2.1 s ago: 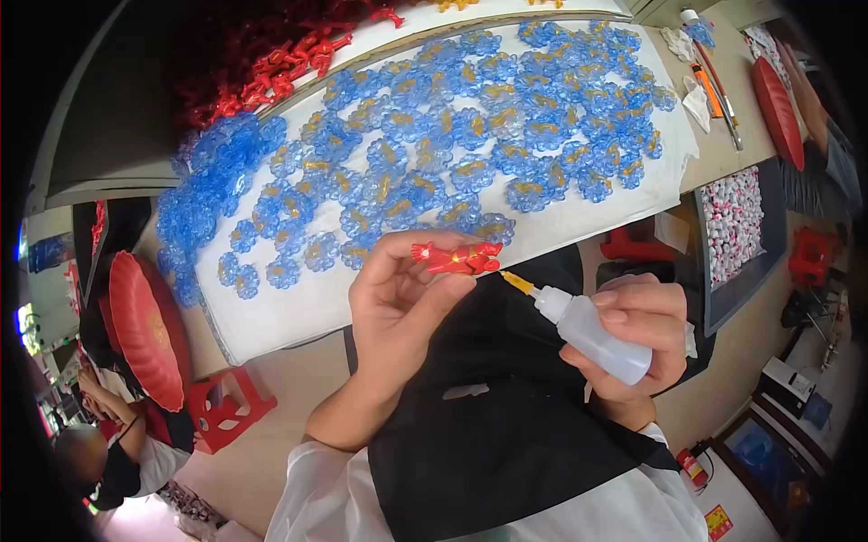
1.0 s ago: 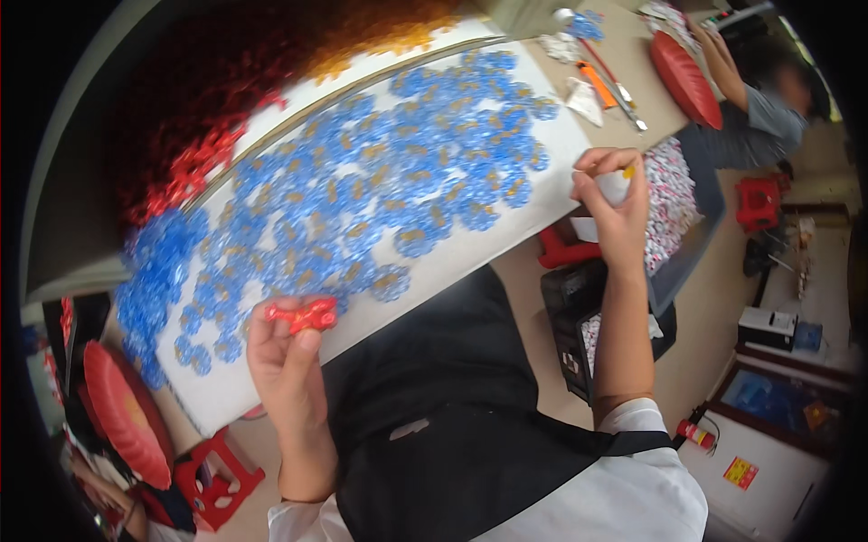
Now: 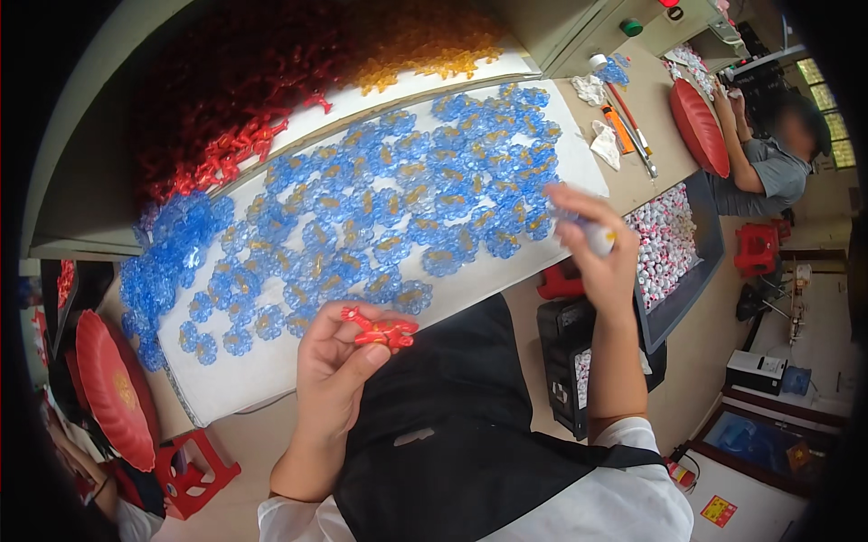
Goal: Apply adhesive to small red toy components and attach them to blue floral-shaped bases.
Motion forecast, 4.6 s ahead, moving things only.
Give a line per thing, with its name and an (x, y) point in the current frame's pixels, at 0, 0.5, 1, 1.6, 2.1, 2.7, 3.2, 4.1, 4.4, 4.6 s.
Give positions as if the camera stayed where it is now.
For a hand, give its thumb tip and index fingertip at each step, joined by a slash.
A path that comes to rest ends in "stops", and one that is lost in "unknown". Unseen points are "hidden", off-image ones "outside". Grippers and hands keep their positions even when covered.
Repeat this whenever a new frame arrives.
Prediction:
glue bottle with yellow nozzle: (595, 237) (486, 343) (511, 351) (512, 371) (512, 389) (520, 394) (519, 389) (504, 373) (509, 372) (494, 370)
red toy figure: (381, 332) (402, 338) (410, 349) (417, 351) (419, 346) (432, 343) (439, 333) (424, 322) (431, 316) (425, 305)
blue flower-shaped base: (560, 214) (447, 335) (454, 355) (452, 363) (450, 371) (458, 379) (462, 370) (453, 355) (462, 347) (453, 337)
left hand: (383, 352)/(371, 313) (391, 362)/(381, 319) (398, 372)/(388, 328) (405, 375)/(402, 338) (404, 365)/(410, 333) (422, 357)/(436, 335) (433, 361)/(443, 328) (426, 354)/(428, 315) (430, 352)/(437, 312) (415, 350)/(419, 306)
right hand: (560, 226)/(556, 202) (444, 340)/(436, 319) (450, 359)/(452, 327) (454, 360)/(445, 342) (460, 368)/(446, 352) (479, 369)/(459, 359) (482, 362)/(462, 351) (460, 355)/(446, 342) (466, 348)/(451, 337) (447, 346)/(441, 330)

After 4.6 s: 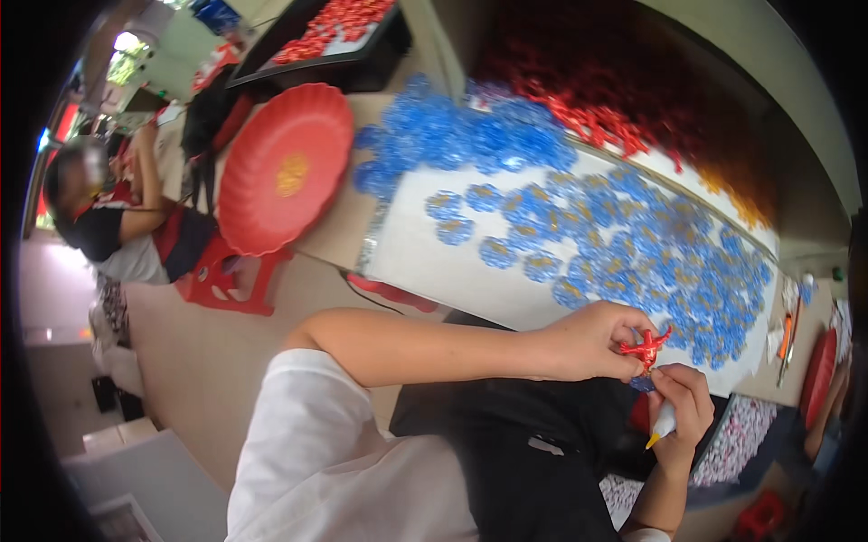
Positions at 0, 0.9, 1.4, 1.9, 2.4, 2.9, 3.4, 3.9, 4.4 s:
glue bottle with yellow nozzle: (665, 420) (661, 411) (667, 406) (675, 392) (690, 439) (667, 442) stops
red toy figure: (647, 348) (311, 128) (320, 127) stops
red toy figure: hidden hidden hidden (637, 190) (620, 338) (624, 348) stops
blue flower-shaped base: (642, 382) (324, 137) (341, 138) stops
left hand: (633, 372)/(650, 347) (315, 136)/(313, 120) (595, 116)/(607, 89) (642, 207)/(640, 183) (616, 346)/(621, 322) (615, 364)/(629, 337) (619, 364)/(630, 336) (622, 353)/(627, 331) (614, 352)/(620, 330)
right hand: (647, 385)/(658, 372) (639, 383)/(657, 368) (643, 394)/(694, 361) (656, 403)/(681, 371) (660, 450)/(705, 432) (625, 446)/(680, 430) (623, 442)/(677, 428) (634, 446)/(685, 432) (633, 440)/(684, 428)

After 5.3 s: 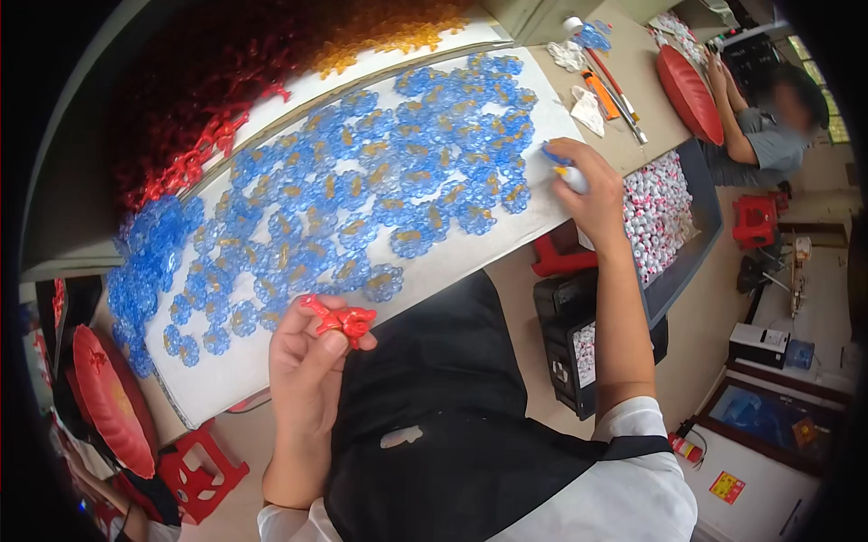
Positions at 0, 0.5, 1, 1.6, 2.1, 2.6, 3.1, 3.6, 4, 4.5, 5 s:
glue bottle with yellow nozzle: (572, 178) (531, 287) (472, 326) (493, 342) (492, 368) (491, 379) (497, 388) (496, 398) (497, 395) (500, 335) (493, 343)
red toy figure: (340, 320) (357, 329) (361, 364) (380, 344) (388, 345) (389, 345) (399, 347) (410, 340) (423, 333) (408, 311) (407, 304)
blue flower-shaped base: (556, 153) (470, 289) (413, 326) (422, 344) (416, 365) (418, 366) (426, 375) (432, 378) (442, 370) (442, 342) (438, 339)
left hand: (335, 337)/(334, 300) (344, 344)/(347, 305) (350, 385)/(350, 348) (368, 364)/(370, 333) (374, 364)/(378, 341) (376, 363)/(380, 340) (386, 365)/(392, 339) (399, 354)/(410, 339) (413, 345)/(426, 333) (407, 339)/(413, 317) (405, 338)/(408, 313)
right hand: (555, 175)/(554, 149) (469, 299)/(468, 275) (423, 329)/(404, 312) (429, 348)/(421, 320) (426, 356)/(418, 345) (436, 359)/(414, 342) (446, 367)/(426, 350) (457, 370)/(435, 354) (470, 360)/(447, 348) (451, 340)/(432, 323) (444, 336)/(425, 322)

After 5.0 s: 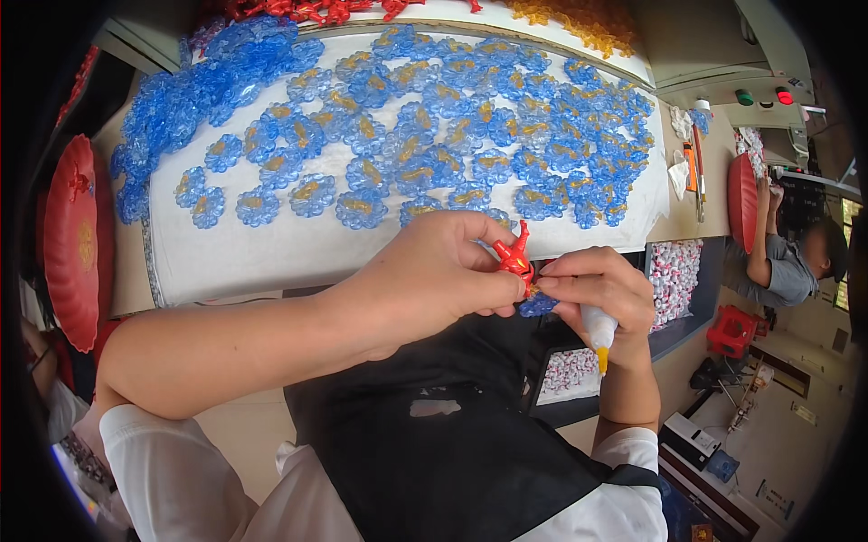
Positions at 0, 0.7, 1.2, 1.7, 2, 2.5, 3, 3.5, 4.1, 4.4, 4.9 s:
glue bottle with yellow nozzle: (598, 325) (573, 334) (591, 305) (587, 311) (583, 295) (586, 300) (599, 303) (626, 365) (604, 363) (601, 364) (620, 369)
red toy figure: (515, 259) (498, 258) (75, 218) (78, 190) stops
red toy figure: hidden hidden hidden hidden hidden outside (466, 132) (487, 267) (494, 272) stops
blue flower-shaped base: (537, 304) (518, 300) (91, 215) (97, 189) (88, 185) (88, 185) (88, 185) hidden hidden hidden hidden
left hand: (525, 290)/(518, 268) (497, 296)/(503, 263) (80, 229)/(73, 211) (75, 206)/(69, 181) (256, 36)/outside outside (469, 157)/(476, 104) (484, 287)/(499, 255) (493, 292)/(506, 259) (494, 293)/(507, 260) (498, 289)/(498, 255)
right hand: (542, 303)/(547, 283) (528, 301)/(524, 283) (542, 277)/(559, 256) (538, 286)/(556, 266) (551, 303)/(592, 249) (569, 314)/(593, 278) (578, 326)/(599, 282) (584, 405)/(641, 348) (547, 388)/(621, 348) (543, 387)/(618, 349) (572, 405)/(638, 360)

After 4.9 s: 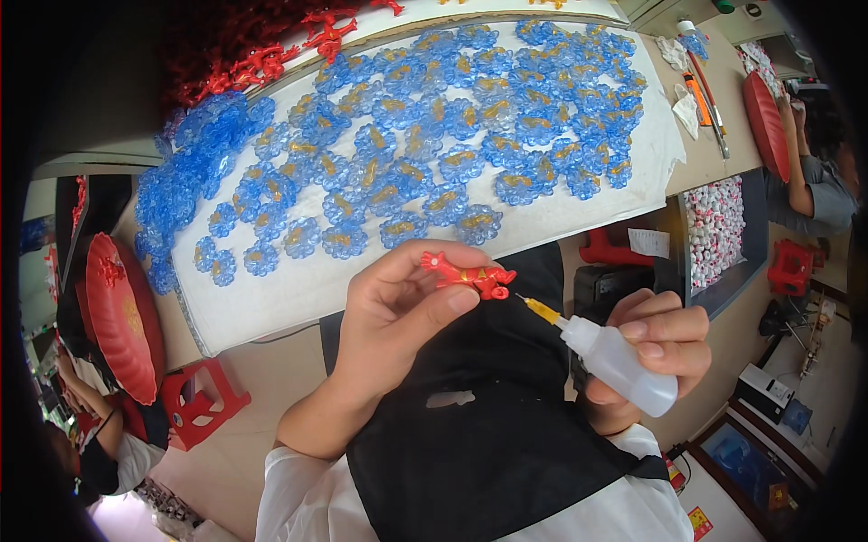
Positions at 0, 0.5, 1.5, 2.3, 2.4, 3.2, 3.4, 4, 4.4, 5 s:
glue bottle with yellow nozzle: (620, 364) (609, 362) (656, 108) (652, 283) (649, 301) (631, 332) (634, 339) (636, 355) (634, 356) (622, 328)
red toy figure: (471, 276) (472, 277) (425, 262) (494, 282) (497, 289) (510, 310) (515, 316) (525, 320) (533, 320) (517, 280)
blue flower-shaped base: (631, 111) (631, 111) (625, 100) (593, 300) (578, 316) (546, 344) (549, 357) (554, 374) (560, 376) (541, 335)
left hand: (472, 295)/(472, 258) (461, 286)/(470, 255) (407, 272)/(417, 237) (487, 294)/(495, 258) (490, 304)/(501, 267) (503, 320)/(518, 287) (510, 320)/(525, 293) (525, 324)/(535, 302) (536, 323)/(546, 308) (531, 319)/(539, 278)
right hand: (568, 409)/(641, 352) (554, 402)/(624, 346) (647, 112)/(639, 85) (594, 294)/(603, 274) (577, 302)/(583, 285) (560, 328)/(559, 311) (567, 338)/(563, 320) (583, 347)/(571, 331) (595, 350)/(577, 334) (568, 315)/(557, 302)

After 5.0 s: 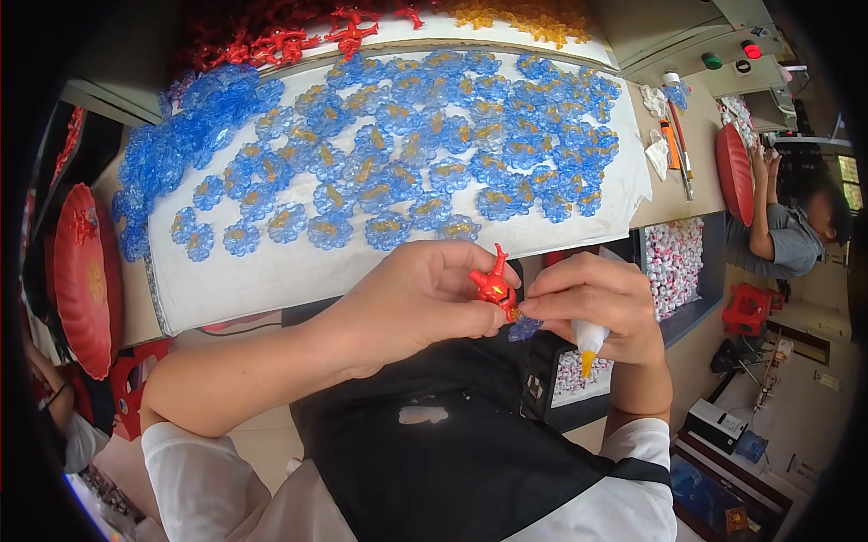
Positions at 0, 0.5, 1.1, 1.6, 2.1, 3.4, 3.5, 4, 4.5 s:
glue bottle with yellow nozzle: (589, 335) (573, 336) (550, 337) (567, 294) (566, 291) (572, 282) (571, 281) (580, 347) (556, 351)
red toy figure: (495, 285) (487, 282) (366, 259) (96, 249) (86, 238) stops
red toy figure: hidden hidden hidden hidden hidden (374, 138) (408, 203) (428, 262) (432, 267)
blue flower-shaped base: (523, 327) (517, 324) (408, 280) (113, 247) hidden hidden hidden hidden hidden
left hand: (506, 320)/(514, 286) (500, 317)/(506, 290) (370, 297)/(374, 249) (104, 261)/(95, 239) (104, 208)/(92, 165) (360, 140)/(368, 119) (394, 211)/(397, 186) (426, 284)/(427, 247) (431, 288)/(432, 251)

